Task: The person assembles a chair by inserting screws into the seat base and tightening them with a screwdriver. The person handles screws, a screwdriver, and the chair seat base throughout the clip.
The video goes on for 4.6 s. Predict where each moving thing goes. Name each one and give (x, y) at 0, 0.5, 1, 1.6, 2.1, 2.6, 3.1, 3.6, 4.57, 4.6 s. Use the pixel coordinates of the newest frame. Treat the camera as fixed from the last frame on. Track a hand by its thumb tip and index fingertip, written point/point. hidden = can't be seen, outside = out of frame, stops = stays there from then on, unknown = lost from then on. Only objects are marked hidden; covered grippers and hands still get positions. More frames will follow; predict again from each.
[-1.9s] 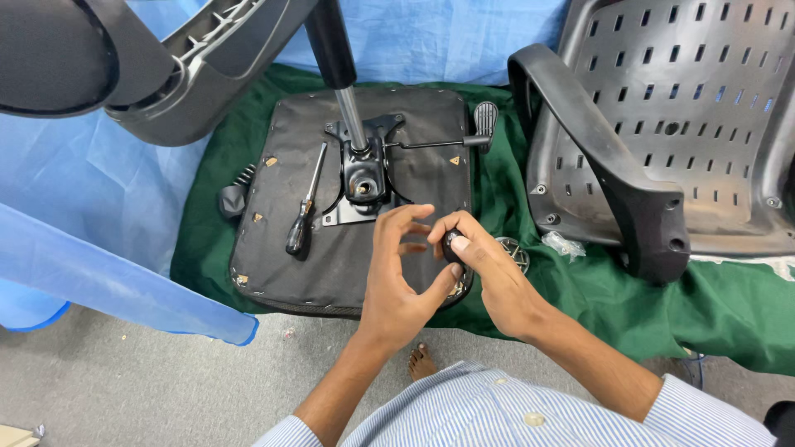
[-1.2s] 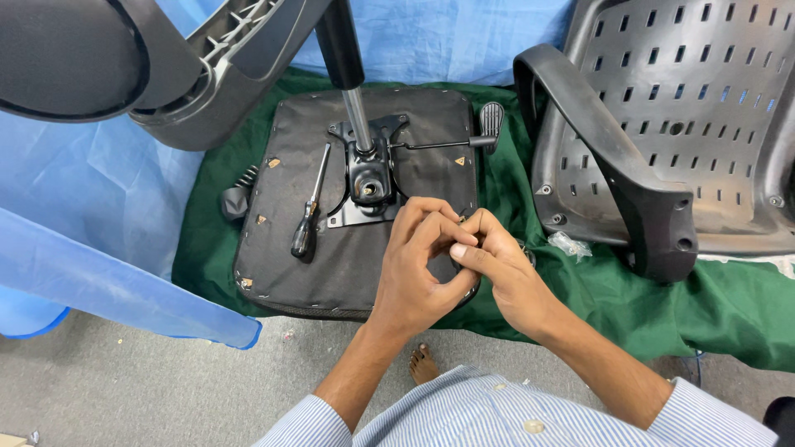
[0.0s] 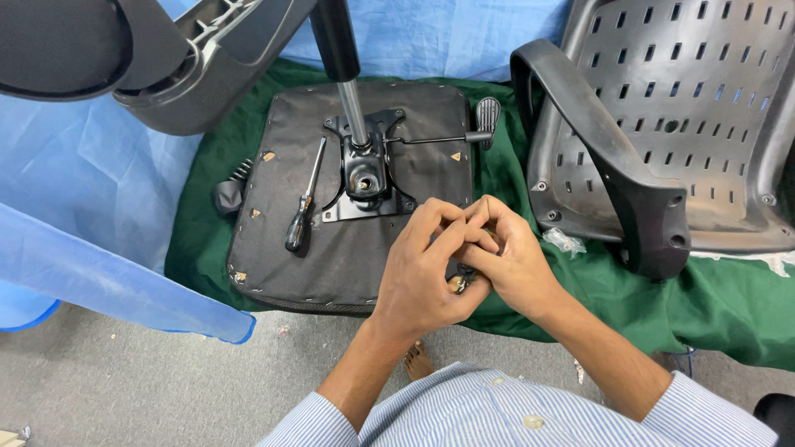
black-handled screwdriver: (465, 266) (461, 267) (463, 246) (478, 235) (478, 237) (477, 235) (472, 254) (469, 260) (476, 222) (475, 222)
left hand: (484, 277)/(483, 244) (477, 270)/(488, 250) (468, 259)/(477, 223) (462, 287)/(461, 271) (463, 292)/(460, 280) (460, 288)/(458, 279) (452, 287)/(451, 276) (454, 288)/(450, 279) (467, 283)/(461, 269) (467, 283)/(460, 269)
right hand: (456, 245)/(470, 238) (460, 236)/(478, 232) (471, 231)/(444, 199) (484, 230)/(460, 238) (478, 231)/(463, 241) (459, 223)/(469, 217) (472, 240)/(451, 247) (458, 254)/(460, 251) (480, 206)/(459, 221) (481, 204)/(460, 218)

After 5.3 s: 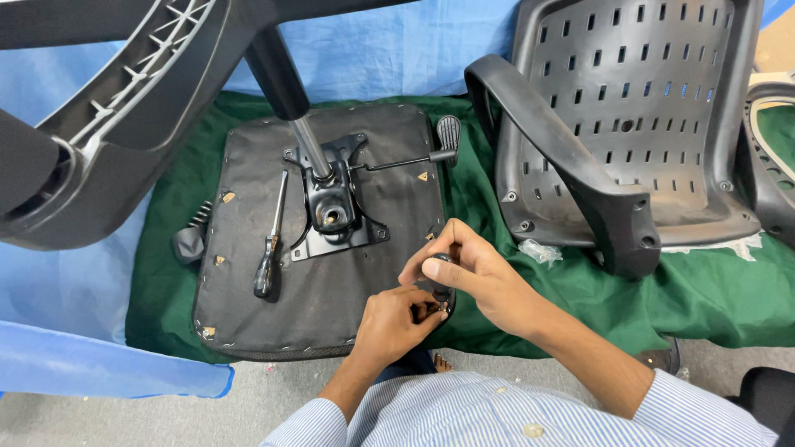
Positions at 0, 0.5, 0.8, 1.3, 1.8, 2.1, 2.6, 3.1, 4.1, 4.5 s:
black-handled screwdriver: (441, 273) (449, 260) (449, 265) (439, 275) (448, 281) (458, 281) (459, 279) (451, 294) (467, 258) (474, 265)
left hand: (444, 316)/(433, 309) (446, 318)/(443, 304) (448, 315)/(442, 302) (450, 314)/(448, 298) (451, 308)/(438, 309) (452, 312)/(443, 304) (458, 310)/(454, 302) (455, 310)/(441, 295) (437, 249)/(444, 243) (488, 264)/(474, 245)
right hand: (432, 262)/(436, 260) (440, 246)/(429, 248) (436, 250)/(432, 267) (445, 271)/(423, 266) (435, 292)/(436, 279) (445, 299)/(455, 279) (449, 295)/(456, 268) (467, 306)/(452, 282) (456, 278)/(456, 249) (467, 307)/(460, 285)

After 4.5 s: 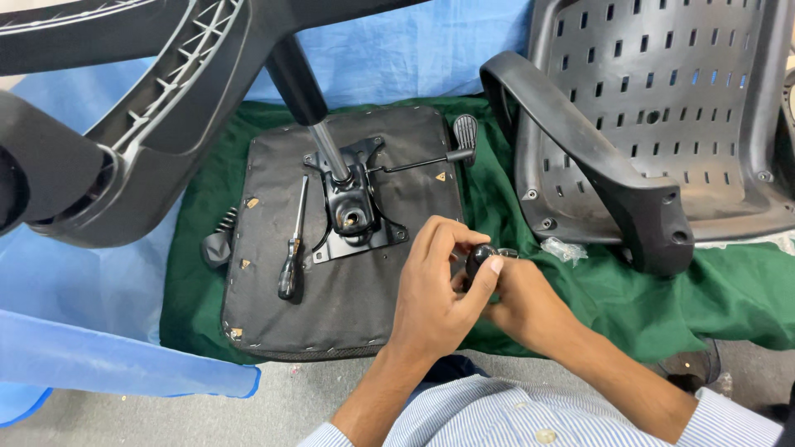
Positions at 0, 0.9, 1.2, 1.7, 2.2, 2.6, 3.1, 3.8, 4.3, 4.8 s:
black-handled screwdriver: (479, 262) (457, 267) (451, 271) (462, 275) (468, 257) (468, 267) (476, 264) (489, 260) (467, 251) (484, 266)
left hand: (494, 261)/(479, 242) (477, 259)/(469, 245) (459, 246)/(455, 242) (461, 249)/(467, 262) (491, 246)/(476, 238) (464, 243)/(486, 247) (473, 226)/(483, 226) (482, 216)/(502, 242) (492, 230)/(473, 231) (480, 226)/(499, 260)
right hand: (476, 305)/(469, 284) (456, 313)/(459, 295) (458, 318)/(462, 310) (458, 316)/(461, 311) (464, 317)/(472, 312) (465, 319)/(463, 310) (467, 314)/(461, 307) (468, 314)/(462, 303) (465, 311)/(466, 308) (465, 313)/(473, 310)

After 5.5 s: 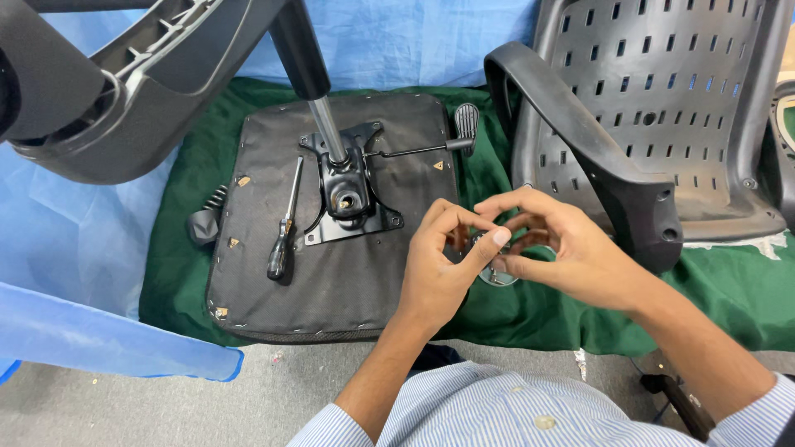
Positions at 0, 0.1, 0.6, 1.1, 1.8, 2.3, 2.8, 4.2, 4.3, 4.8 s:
black-handled screwdriver: (476, 246) (478, 246) (480, 258) (485, 251) (478, 257) (466, 259) (478, 253) (479, 254) (483, 257) (474, 254)
left hand: (501, 238)/(491, 238) (507, 242)/(491, 239) (476, 282)/(475, 233) (490, 274)/(481, 237) (491, 279)/(471, 249) (474, 280)/(466, 244) (482, 278)/(466, 253) (461, 293)/(459, 287) (460, 297)/(463, 287) (458, 298)/(453, 288)
right hand: (502, 262)/(482, 219) (498, 270)/(467, 230) (472, 278)/(473, 241) (480, 261)/(471, 239) (467, 266)/(490, 248) (475, 262)/(457, 240) (468, 265)/(485, 239) (467, 263)/(470, 235) (468, 261)/(487, 242) (473, 263)/(452, 230)

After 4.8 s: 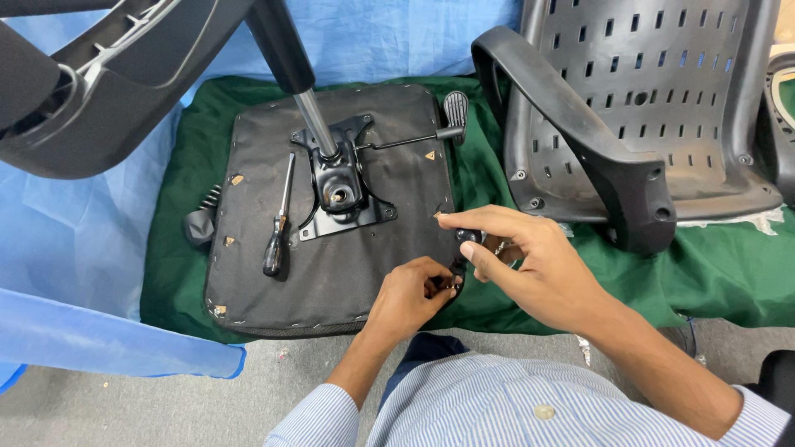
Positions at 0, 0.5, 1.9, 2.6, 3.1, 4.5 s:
black-handled screwdriver: (466, 245) (460, 247) (461, 251) (456, 264) (455, 278) (460, 271)
left hand: (455, 291)/(451, 282) (458, 293)/(449, 285) (468, 274)/(462, 248) (459, 297)/(451, 284) (452, 302)/(453, 294) (458, 300)/(457, 295)
right hand: (465, 254)/(443, 222) (451, 264)/(445, 231) (468, 251)/(450, 231) (459, 281)/(446, 263) (484, 274)/(466, 267) (473, 274)/(460, 267)

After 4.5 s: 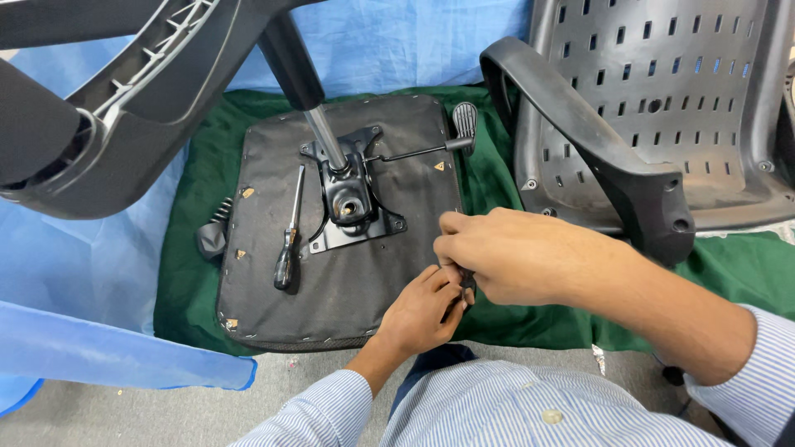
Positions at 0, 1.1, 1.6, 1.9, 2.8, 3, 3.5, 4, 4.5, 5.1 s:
black-handled screwdriver: (466, 278) (495, 241) (435, 244) (414, 230) (417, 238) (419, 239) (390, 230) stops
metal screw: hidden hidden hidden hidden hidden hidden (485, 227) (504, 242) (486, 231) (465, 217)
left hand: (463, 305)/(461, 299) (440, 259)/(425, 246) (434, 233)/(444, 234) (416, 254)/(403, 215) (426, 252)/(424, 250) (425, 263)/(423, 263) (452, 252)/(462, 235) (454, 252)/(458, 246) (447, 241)/(432, 209) (445, 235)/(446, 223)
right hand: (478, 281)/(466, 273) (479, 232)/(475, 217) (474, 301)/(462, 279) (516, 289)/(510, 275) (491, 250)/(488, 245) (491, 252)/(487, 246) (487, 225)/(482, 219) (512, 246)/(504, 236) (492, 254)/(488, 247) (470, 211)/(468, 207)

